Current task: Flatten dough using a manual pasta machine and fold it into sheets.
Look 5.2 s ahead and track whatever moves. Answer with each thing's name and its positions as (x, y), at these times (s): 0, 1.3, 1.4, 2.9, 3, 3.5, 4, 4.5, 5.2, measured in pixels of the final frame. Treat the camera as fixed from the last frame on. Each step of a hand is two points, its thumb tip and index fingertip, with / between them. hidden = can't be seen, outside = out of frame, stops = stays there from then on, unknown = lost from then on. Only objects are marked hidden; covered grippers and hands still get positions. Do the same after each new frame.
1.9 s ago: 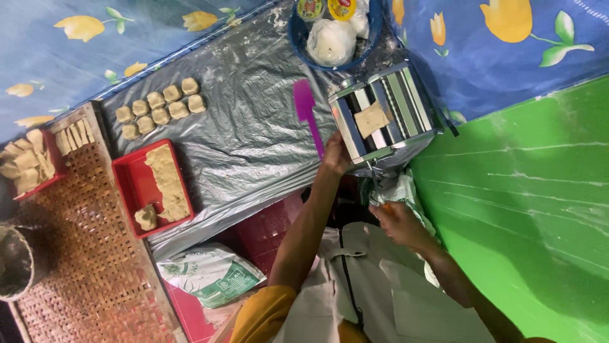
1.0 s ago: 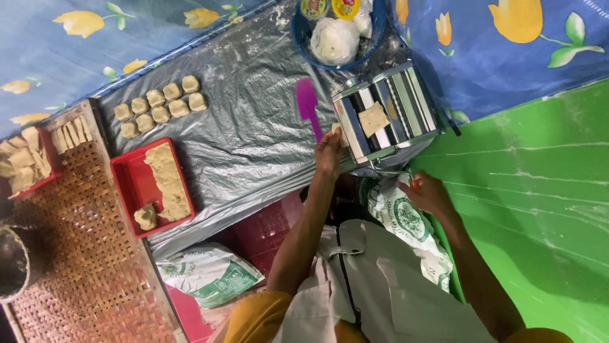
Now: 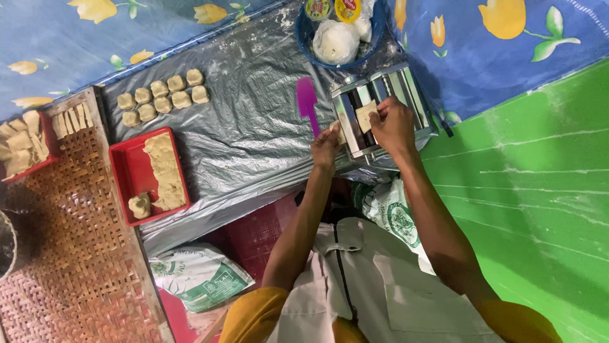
right hand: (371, 116)/(379, 112) (384, 120)/(385, 115) (383, 123)/(382, 121) (370, 127)/(371, 105) (373, 120)/(371, 106) (388, 123)/(389, 115) (420, 158)/(423, 149) (403, 179)/(404, 175) (364, 172)/(362, 164)

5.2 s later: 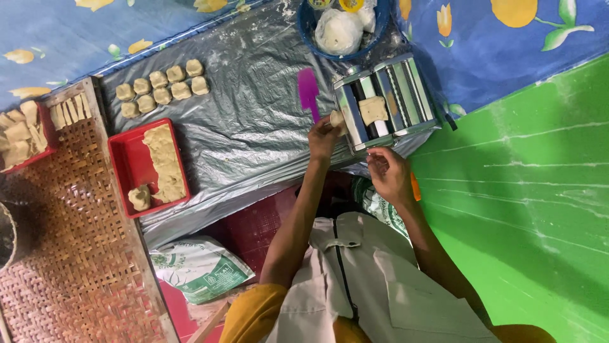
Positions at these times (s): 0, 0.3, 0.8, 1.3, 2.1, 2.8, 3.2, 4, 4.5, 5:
pasta machine crank with orange handle: (415, 186) (415, 186) (415, 186) (415, 186) (412, 169) (410, 167) (410, 167) (399, 172) (397, 174) (345, 187)
left hand: (341, 124)/(335, 115) (338, 122)/(334, 117) (336, 117)/(333, 117) (331, 115)/(333, 118) (345, 115)/(342, 117) (342, 109)/(345, 114) (339, 110)/(342, 115) (340, 112)/(341, 115) (337, 112)/(339, 116) (329, 114)/(329, 119)
right hand: (369, 161)/(367, 153) (378, 161)/(377, 154) (380, 166)/(378, 160) (359, 167)/(358, 160) (404, 167)/(411, 174) (405, 165)/(407, 176) (404, 165)/(407, 176) (394, 171)/(397, 186) (392, 170)/(396, 190) (339, 188)/(349, 209)

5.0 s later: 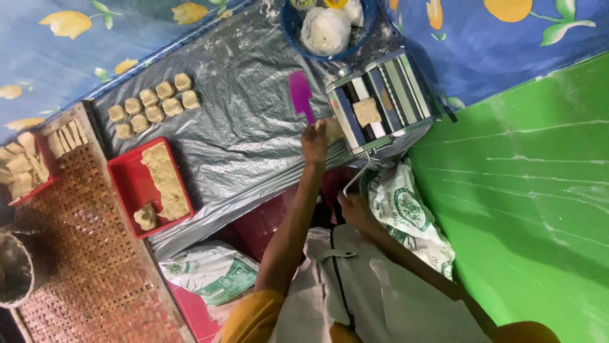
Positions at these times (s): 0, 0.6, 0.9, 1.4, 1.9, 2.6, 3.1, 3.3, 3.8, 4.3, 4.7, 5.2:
flat dough sheet: (364, 113) (318, 134) (305, 137) (299, 141) (291, 144) (289, 148) (277, 155) (272, 157) (288, 151) (285, 154) (289, 154) (294, 152)
pasta machine crank with orange handle: (346, 193) (405, 170) (364, 174) (355, 190) (392, 169) (351, 192) (394, 168) (378, 170) (329, 192) (336, 173) stops
left hand: (323, 120)/(324, 124) (289, 129)/(295, 133) (277, 134)/(283, 137) (271, 139)/(279, 142) (260, 143)/(270, 147) (258, 148)/(270, 152) (244, 160)/(252, 160) (235, 166)/(242, 166) (252, 166)/(255, 163) (245, 174)/(246, 169) stops
right hand: (341, 194)/(353, 214) (401, 171)/(409, 187) (354, 180)/(359, 195) (352, 201)/(361, 218) (389, 170)/(395, 186) (348, 200)/(354, 222) (387, 168)/(394, 185) (371, 172)/(378, 188) (320, 194)/(326, 211) (304, 181)/(302, 176) (328, 133)/(330, 122) (341, 120)/(347, 122)

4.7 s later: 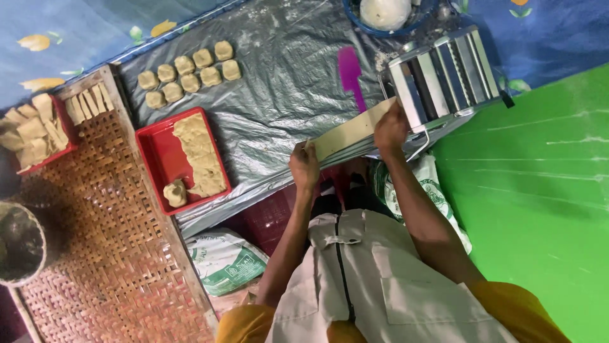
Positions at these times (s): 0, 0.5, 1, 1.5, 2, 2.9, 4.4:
flat dough sheet: (351, 131) (353, 130) (358, 129) (355, 130) (357, 129) (317, 102) (268, 71)
left hand: (311, 145)/(311, 143) (311, 144)/(312, 143) (315, 144)/(318, 144) (317, 144)/(321, 143) (317, 145)/(321, 144) (275, 116)/(276, 114) (222, 104)/(210, 95)
right hand: (387, 114)/(394, 101) (398, 102)/(403, 105) (398, 111)/(404, 107) (389, 106)/(396, 105) (397, 107)/(397, 102) (355, 67)/(349, 60) (316, 44)/(311, 30)

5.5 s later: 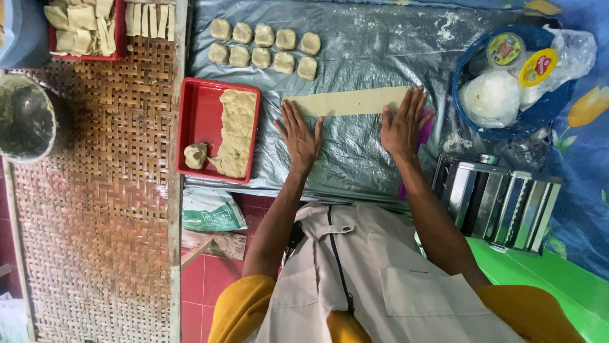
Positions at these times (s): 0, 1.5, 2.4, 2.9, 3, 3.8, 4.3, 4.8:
flat dough sheet: (350, 102) (347, 109) (350, 114) stops
small dough ball: (307, 68) (307, 68) (307, 68) (310, 79) (309, 78) (316, 140) (321, 169) (320, 182)
left hand: (324, 117)/(293, 102) (305, 130)/(288, 115) (304, 112)/(302, 99) (318, 92)/(296, 75) (317, 92)/(298, 77) (302, 148)/(314, 152) (318, 189)/(316, 185) (320, 204)/(317, 200)
right hand: (386, 105)/(410, 88) (405, 102)/(412, 88) (381, 149)/(385, 135) (356, 171)/(351, 160) (356, 170)/(351, 158) (307, 147)/(302, 131) (325, 176)/(326, 166) (309, 189)/(314, 181)

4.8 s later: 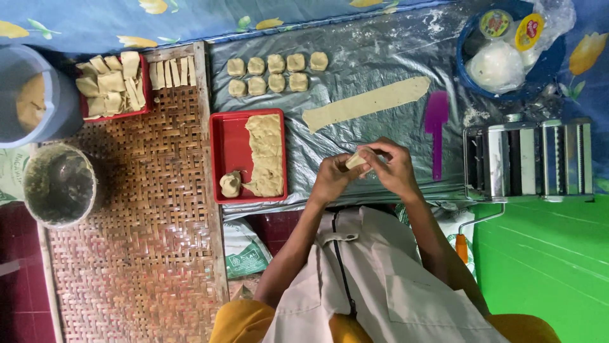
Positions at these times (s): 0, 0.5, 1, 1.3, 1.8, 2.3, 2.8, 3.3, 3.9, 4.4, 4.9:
flat dough sheet: (366, 103) (366, 103) (363, 93) (366, 91) (366, 98) (374, 94) (380, 86) (378, 80) (370, 90) stops
left hand: (369, 170)/(364, 168) (353, 171)/(349, 162) (308, 108)/(300, 99) (309, 101)/(304, 100) (309, 103)/(305, 103) (317, 96)/(317, 93) (326, 67)/(327, 69) (322, 70)/(323, 70) (308, 84)/(306, 90) (307, 90)/(304, 88) (309, 99)/(303, 91)
right hand: (357, 155)/(359, 148) (383, 131)/(384, 125) (420, 77)/(418, 68) (420, 70)/(421, 68) (413, 80)/(419, 76) (420, 76)/(423, 73) (429, 53)/(430, 52) (432, 51)/(435, 51) (432, 83)/(431, 76) stops

